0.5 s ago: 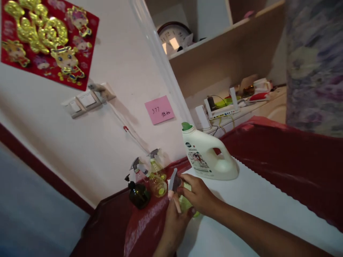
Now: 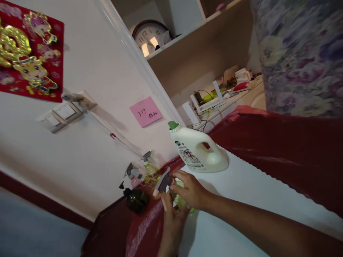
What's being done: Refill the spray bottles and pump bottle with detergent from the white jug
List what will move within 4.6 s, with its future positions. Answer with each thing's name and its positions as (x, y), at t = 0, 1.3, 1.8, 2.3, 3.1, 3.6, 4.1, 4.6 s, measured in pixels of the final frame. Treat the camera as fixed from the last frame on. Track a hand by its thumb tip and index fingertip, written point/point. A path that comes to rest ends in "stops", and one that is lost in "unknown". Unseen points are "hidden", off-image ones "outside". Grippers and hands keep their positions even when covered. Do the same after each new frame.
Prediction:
gray and pink spray head: (163, 183) (162, 184) (164, 181) (166, 177) stops
left hand: (189, 201)/(171, 182) (191, 203)/(175, 182) (168, 187)/(160, 175) (169, 177)/(168, 171) stops
right hand: (172, 187)/(168, 182) (171, 187)/(169, 182) (170, 187)/(169, 180) (172, 186)/(170, 186) stops

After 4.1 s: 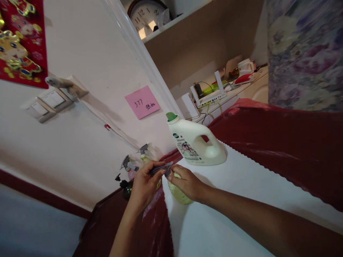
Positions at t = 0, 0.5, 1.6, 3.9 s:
clear yellowish spray bottle: (181, 192) (181, 192) (179, 190) (245, 138)
gray and pink spray head: (162, 170) (163, 170) (162, 170) (239, 114)
left hand: (166, 169)/(165, 164) (167, 169)/(166, 165) (166, 170)/(165, 162) (120, 249)/(120, 232)
right hand: (169, 178)/(167, 178) (167, 179)/(169, 177) (174, 203)/(171, 180) (242, 135)/(242, 121)

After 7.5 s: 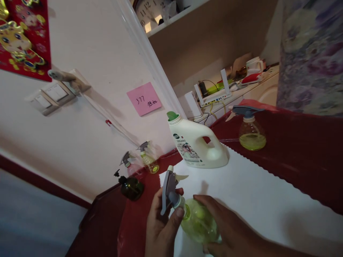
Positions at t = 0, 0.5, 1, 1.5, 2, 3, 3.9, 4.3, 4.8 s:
white detergent jug: (196, 144) (196, 144) (196, 144) (196, 144) (196, 144) (196, 149) (198, 158) (226, 180) (225, 180)
round yellow spray bottle: (198, 221) (199, 223) (201, 227) (201, 226) (197, 222) (178, 221) (174, 225) (162, 215) (164, 213)
gray and cream spray head: (171, 190) (73, 211) (148, 197) (153, 204) stops
left hand: (178, 206)/(169, 187) (91, 216)/(83, 200) (143, 210)/(147, 195) (150, 215)/(153, 202) (194, 244)/(178, 190) (192, 223)/(182, 189) (194, 224)/(182, 190) (177, 206)/(169, 185) (178, 205)/(169, 184)
right hand: (213, 249)/(194, 198) (214, 250)/(196, 201) (215, 249)/(198, 202) (215, 246)/(199, 200) (214, 243)/(199, 195) (200, 136)/(206, 129) (193, 144)/(203, 142) (216, 160)/(223, 146) (223, 175)/(227, 158)

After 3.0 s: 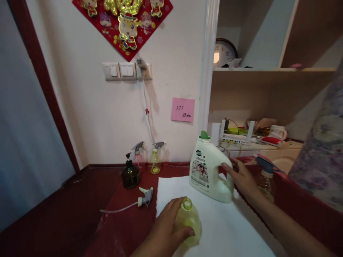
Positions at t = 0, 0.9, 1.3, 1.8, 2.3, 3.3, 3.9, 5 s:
white detergent jug: (210, 171) (215, 180) (250, 208) (243, 210) (234, 204) (220, 193) stops
round yellow spray bottle: (188, 223) (187, 222) (177, 207) stops
left hand: (189, 234)/(188, 199) (192, 236)/(187, 200) (180, 212)/(176, 189) (179, 211)/(175, 188) (180, 213)/(175, 188) stops
right hand: (223, 162)/(226, 159) (220, 166)/(224, 169) (251, 187)/(252, 180) (246, 204)/(248, 192) unknown

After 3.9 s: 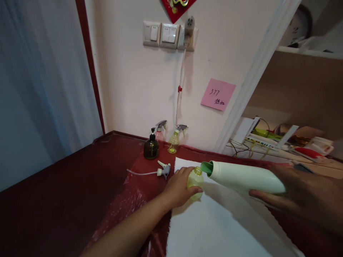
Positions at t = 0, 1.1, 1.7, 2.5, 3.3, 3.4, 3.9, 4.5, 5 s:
right hand: (256, 190)/(275, 184) (259, 192)/(277, 183) (258, 191)/(278, 182) (259, 191)/(280, 183) (260, 192)/(277, 181) (259, 192)/(276, 181) (260, 192)/(274, 180) (259, 192)/(271, 177) (261, 194)/(271, 177)

